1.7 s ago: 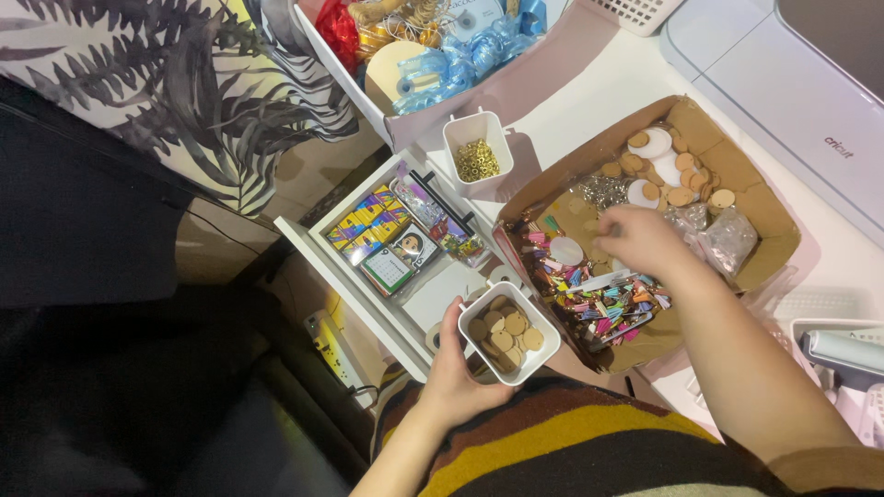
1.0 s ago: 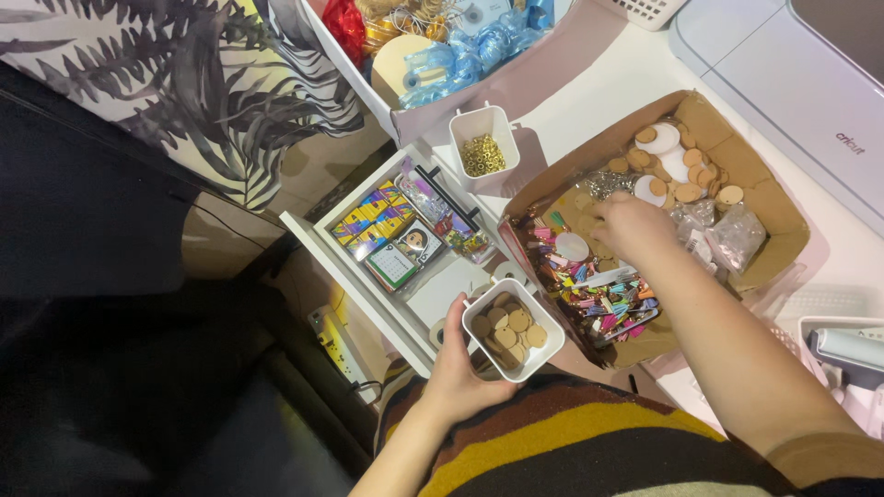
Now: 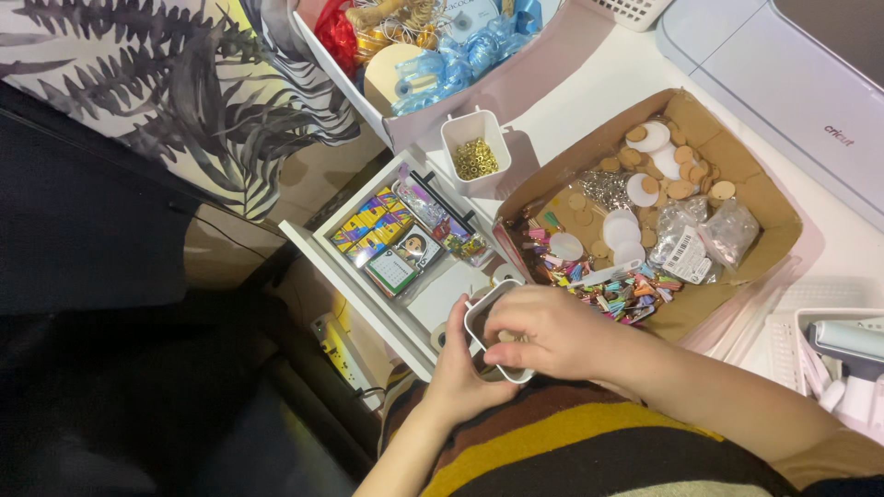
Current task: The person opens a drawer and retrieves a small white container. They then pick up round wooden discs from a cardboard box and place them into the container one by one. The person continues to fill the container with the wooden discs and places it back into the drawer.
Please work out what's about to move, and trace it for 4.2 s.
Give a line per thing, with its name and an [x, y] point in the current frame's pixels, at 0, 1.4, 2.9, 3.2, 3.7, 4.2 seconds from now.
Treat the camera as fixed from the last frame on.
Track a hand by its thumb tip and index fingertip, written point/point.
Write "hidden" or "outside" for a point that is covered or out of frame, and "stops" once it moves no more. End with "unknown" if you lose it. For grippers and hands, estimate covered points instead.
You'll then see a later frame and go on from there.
small white container of wooden discs: [497, 329] [514, 334] [504, 325] stops
right hand: [488, 357]/[492, 343] [589, 241]/[573, 218] [586, 213]/[579, 201] [629, 222]/[621, 212] [610, 257]/[608, 248] [600, 237]/[585, 212]

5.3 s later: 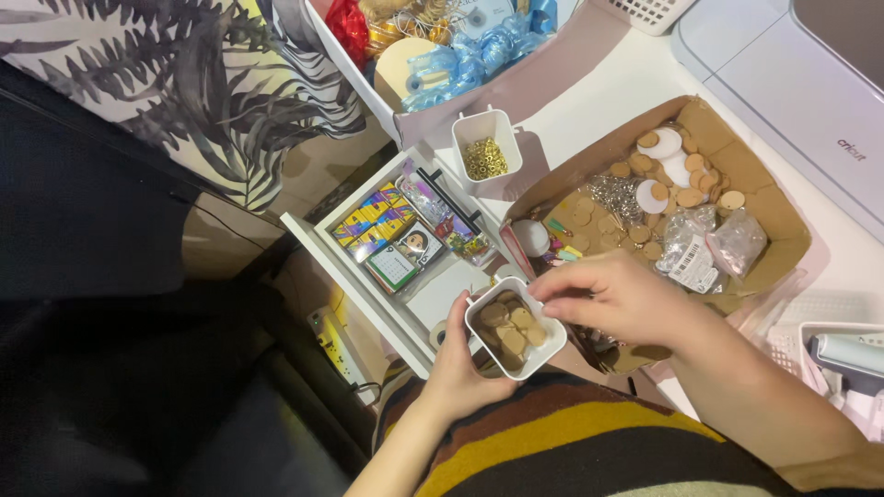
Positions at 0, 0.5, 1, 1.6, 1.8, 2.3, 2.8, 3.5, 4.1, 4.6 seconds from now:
right hand: [549, 310]/[533, 297] [611, 258]/[601, 249] [621, 286]/[614, 290] [611, 245]/[617, 242] [610, 257]/[603, 234] [612, 241]/[604, 221] [613, 246]/[614, 241] [587, 236]/[580, 225] [588, 220]/[583, 199] [582, 227]/[581, 217]

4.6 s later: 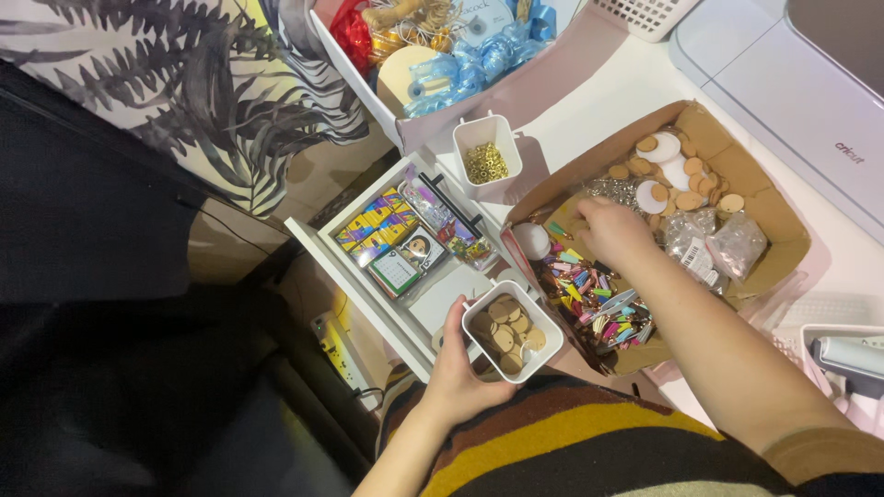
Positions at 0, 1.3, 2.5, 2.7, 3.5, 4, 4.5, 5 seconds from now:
small white container of wooden discs: [512, 331] [439, 336] [443, 330] [446, 331] [444, 341] [448, 343] [450, 345] [457, 342]
shallow cardboard box: [655, 236] [625, 246] [607, 246] stops
clear plastic bag of metal parts with white label: [729, 248] [729, 248] [684, 266] [709, 261] [591, 299] [583, 301] [533, 310] [548, 316]
left hand: [518, 382]/[466, 298] [459, 379]/[394, 317] [467, 374]/[398, 308] [467, 375]/[401, 308] [463, 386]/[397, 321] [469, 388]/[405, 323] stops
right hand: [584, 230]/[583, 220] [493, 293]/[497, 294] [716, 268]/[706, 265] [731, 268]/[729, 261] [660, 233]/[656, 223] [579, 291]/[585, 259] [527, 303]/[525, 283] [602, 265]/[609, 261]

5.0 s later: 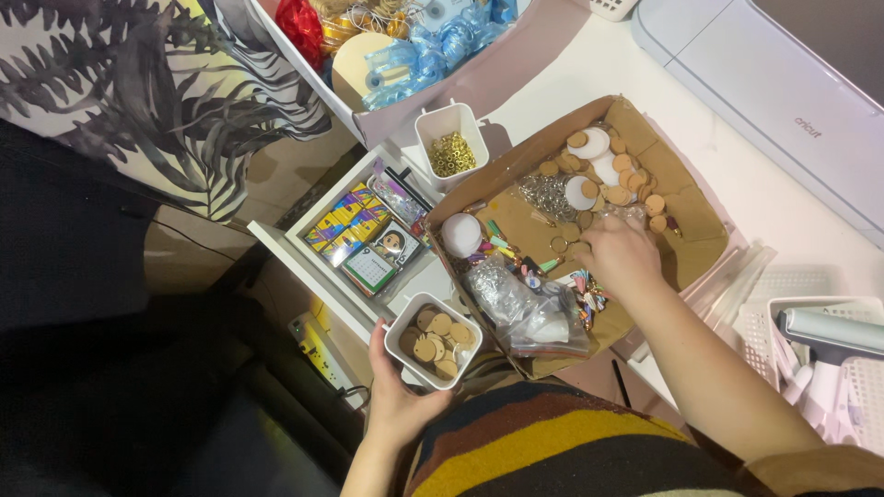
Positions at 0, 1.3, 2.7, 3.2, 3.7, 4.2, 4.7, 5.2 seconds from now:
small white container of wooden discs: [434, 341] [444, 347] [437, 349] [441, 346] [447, 353] [455, 354] [447, 354] [447, 354]
left hand: [453, 386]/[382, 320] [460, 393]/[391, 327] [456, 394]/[387, 327] [457, 392]/[387, 329] [461, 396]/[392, 331] stops
right hand: [577, 251]/[583, 246] [514, 290]/[502, 273] [577, 242]/[573, 229] [576, 236]/[563, 220] [573, 245]/[571, 245] [490, 313]/[477, 298] [605, 193]/[604, 181] [589, 234]/[594, 228]

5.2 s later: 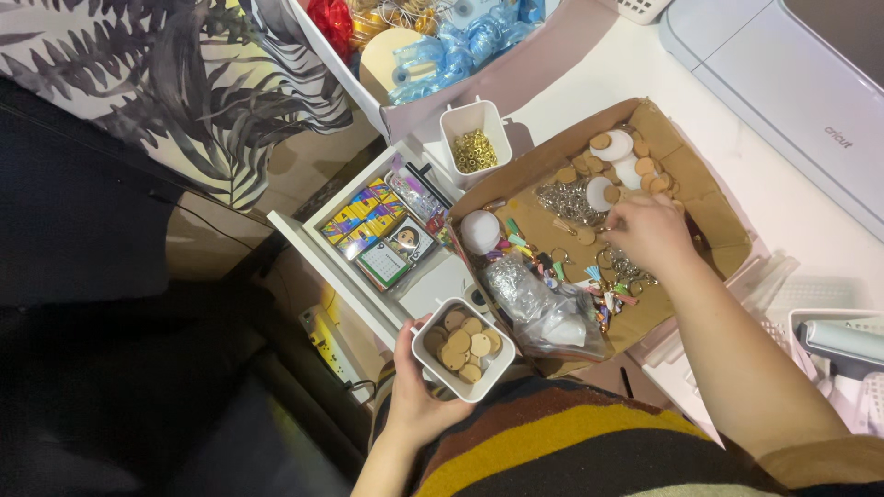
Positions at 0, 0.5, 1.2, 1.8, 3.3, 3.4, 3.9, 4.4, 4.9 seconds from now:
round white plastic disc: [602, 193] [602, 193] [602, 193] [601, 194] [564, 260] stops
round wooden disc: [586, 236] [561, 261] [513, 310] hidden hidden hidden hidden hidden hidden
round wooden disc: hidden hidden hidden hidden [504, 298] [484, 335] hidden hidden hidden
right hand: [607, 238]/[613, 231] [595, 242]/[573, 229] [530, 310]/[511, 297] [610, 199]/[606, 177] [503, 318]/[480, 283] [492, 356]/[468, 326] [582, 227]/[580, 206] [586, 229]/[593, 214] [564, 256]/[568, 258]

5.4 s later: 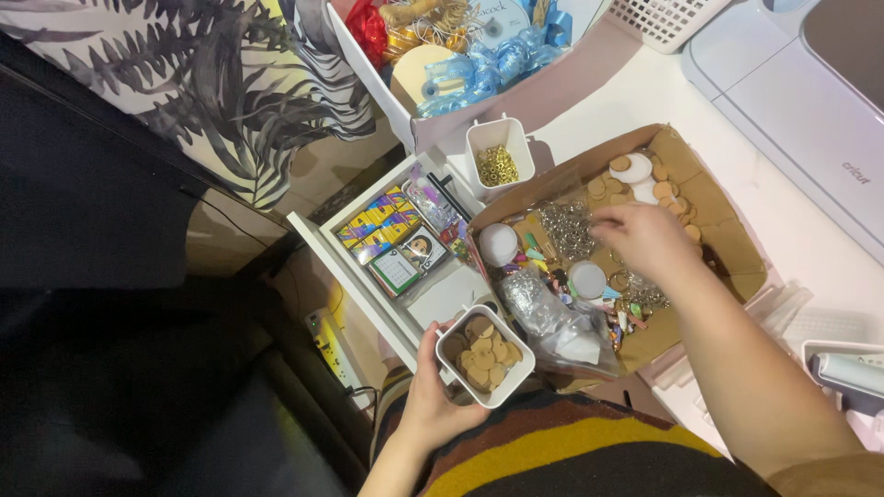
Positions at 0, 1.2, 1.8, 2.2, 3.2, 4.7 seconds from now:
small shiny packet of silver rings: hidden hidden hidden [646, 271] [626, 292] [626, 292]
right hand: [593, 231]/[593, 218] [566, 232]/[559, 224] [581, 236]/[579, 219] [641, 268]/[649, 256] [643, 224]/[645, 219] [525, 345]/[503, 329]

